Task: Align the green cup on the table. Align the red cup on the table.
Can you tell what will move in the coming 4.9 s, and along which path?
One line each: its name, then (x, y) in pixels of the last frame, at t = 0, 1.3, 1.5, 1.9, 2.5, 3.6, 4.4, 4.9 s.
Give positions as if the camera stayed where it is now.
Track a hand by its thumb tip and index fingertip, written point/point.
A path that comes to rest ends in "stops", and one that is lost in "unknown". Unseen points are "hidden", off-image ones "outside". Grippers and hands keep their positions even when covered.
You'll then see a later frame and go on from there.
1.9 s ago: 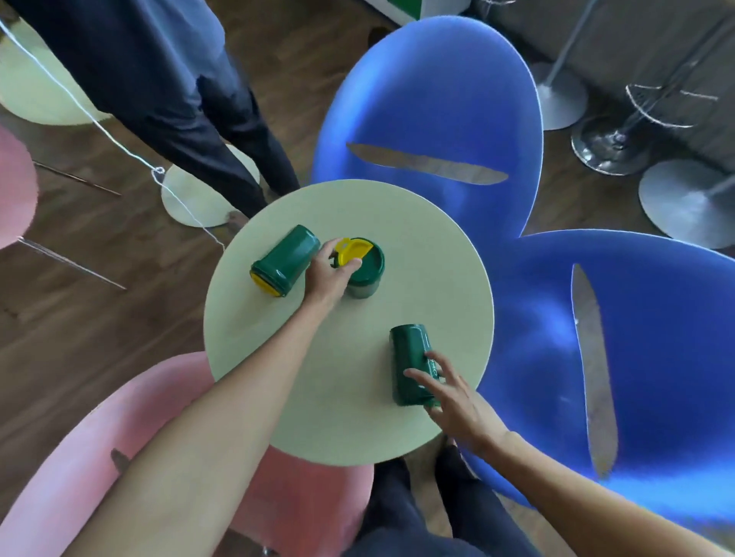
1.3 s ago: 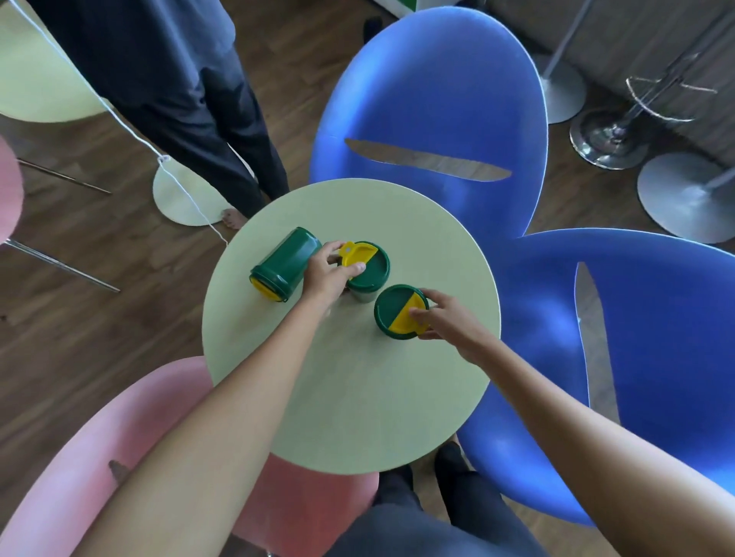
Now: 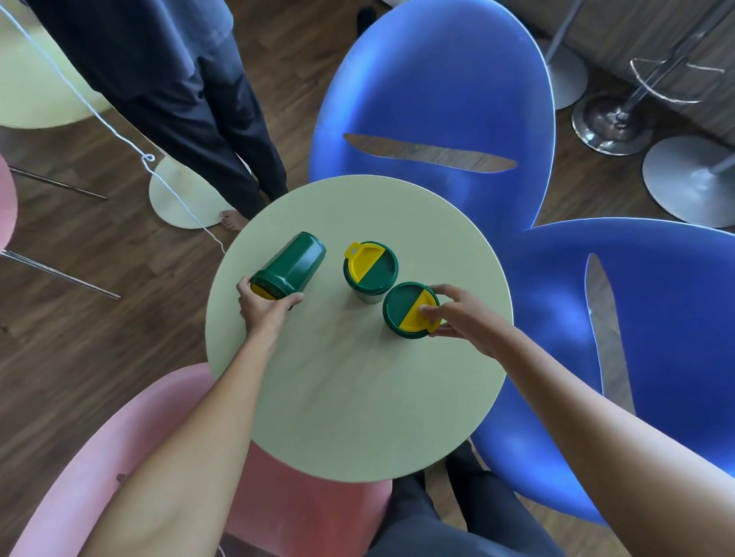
green cup with yellow lid flap: (411, 310) (412, 314) (405, 321) (394, 321) (391, 323) hidden hidden hidden
green cup with yellow lid flap: (288, 266) (334, 310) (336, 310) (333, 310) (334, 310) hidden hidden hidden
left hand: (306, 297)/(256, 277) (331, 308)/(324, 286) (330, 305)/(325, 286) (322, 302)/(320, 287) (320, 290)/(314, 276) outside outside outside
right hand: (421, 312)/(422, 293) (422, 314)/(424, 300) (415, 322)/(417, 305) (404, 323)/(407, 306) (404, 316)/(412, 307) outside outside outside

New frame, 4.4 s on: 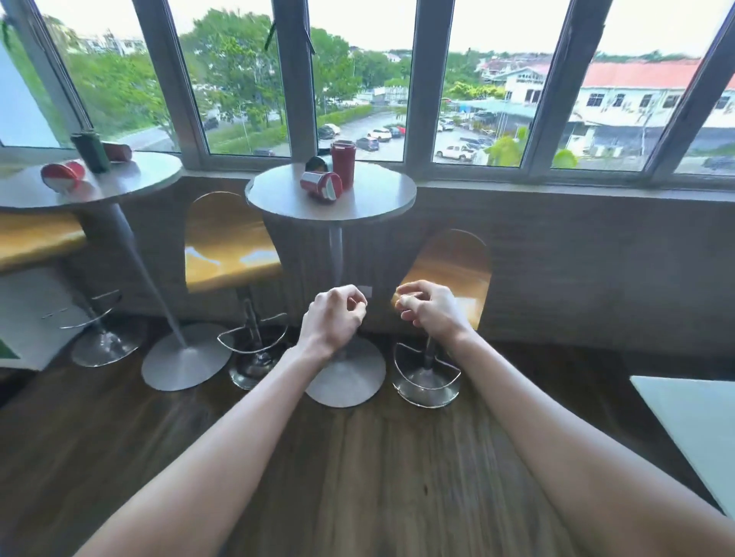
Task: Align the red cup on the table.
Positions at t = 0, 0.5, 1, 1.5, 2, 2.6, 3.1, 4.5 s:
red cup with white lid flap: (322, 185) (322, 185) (322, 185) (322, 187) (322, 169) (306, 168) stops
left hand: (363, 305)/(367, 309) (339, 193)/(339, 188) (308, 172)/(320, 159) (307, 194)/(331, 174) (316, 180)/(319, 162) (312, 179)/(303, 163) (311, 182)/(306, 170) (310, 179)/(309, 170)
right hand: (402, 302)/(396, 296) (374, 186)/(370, 187) (340, 156)/(338, 153) (336, 142)/(344, 138) (339, 146)/(339, 144) (329, 154)/(339, 146) (330, 167)/(361, 149) (313, 172)/(341, 170)

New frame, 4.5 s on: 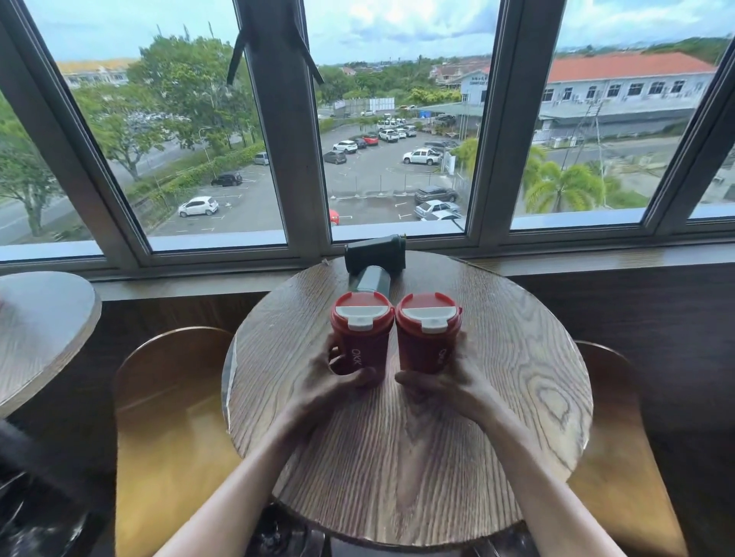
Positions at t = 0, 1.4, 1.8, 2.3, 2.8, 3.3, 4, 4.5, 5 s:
green cup with yellow lid flap: (376, 255) (376, 255) (376, 255) (376, 255) (376, 255) (376, 255) (376, 255) (383, 248) (418, 270)
left hand: (377, 376)/(364, 338) (387, 251)/(362, 263) (388, 240)/(350, 247) (369, 251)/(359, 269) (362, 248)/(362, 254) (364, 257)/(373, 259) (363, 266)/(369, 263) (363, 268)/(369, 267) (368, 263)/(372, 258)
right hand: (397, 380)/(434, 329) (422, 301)/(420, 295) (410, 273)/(411, 273) (384, 258)/(388, 258) (425, 309)/(416, 311) (427, 309)/(420, 309) (398, 261)/(401, 229) (388, 256)/(397, 237) (394, 253)/(419, 241)

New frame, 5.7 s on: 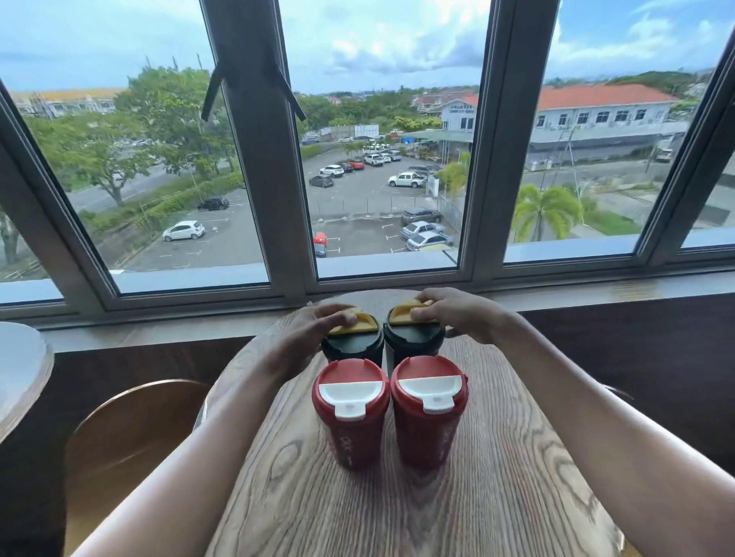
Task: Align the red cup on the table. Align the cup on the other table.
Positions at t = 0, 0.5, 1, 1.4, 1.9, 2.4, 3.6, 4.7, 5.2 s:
left hand: (360, 320)/(363, 313) (358, 318)/(363, 312) (347, 303)/(346, 306) (118, 345)/(127, 344) outside outside outside outside outside
right hand: (412, 317)/(409, 313) (415, 315)/(406, 310) (388, 290)/(394, 291) (131, 317)/(137, 297) outside outside outside outside outside

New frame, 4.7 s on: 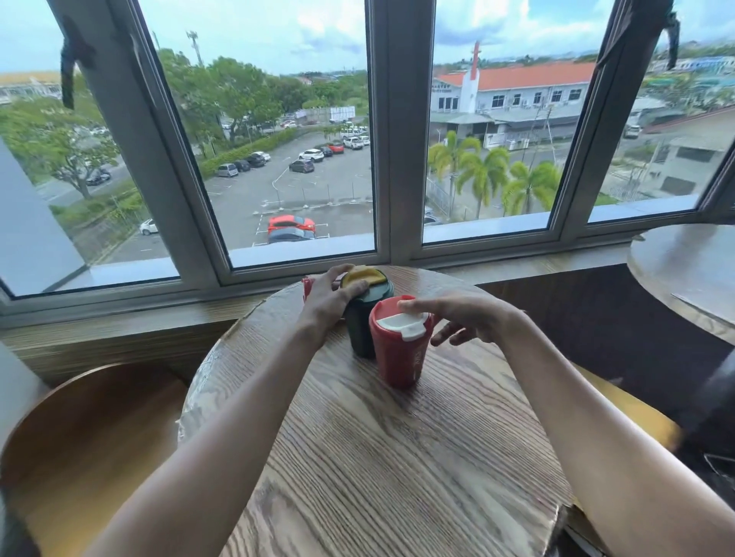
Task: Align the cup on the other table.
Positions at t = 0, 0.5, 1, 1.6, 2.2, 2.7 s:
red cup with white lid flap: (308, 287) (308, 287) (323, 300) (302, 307) (334, 351) (328, 350)
left hand: (368, 284)/(358, 268) (366, 277)/(354, 270) (331, 296)/(303, 274) (316, 320)/(287, 272) (351, 363)/(337, 304) (359, 392)/(325, 348)
right hand: (400, 302)/(407, 321) (401, 301)/(405, 314) (369, 281)/(372, 274) (367, 288)/(373, 277) (366, 285)/(373, 276) (410, 362)/(411, 327)

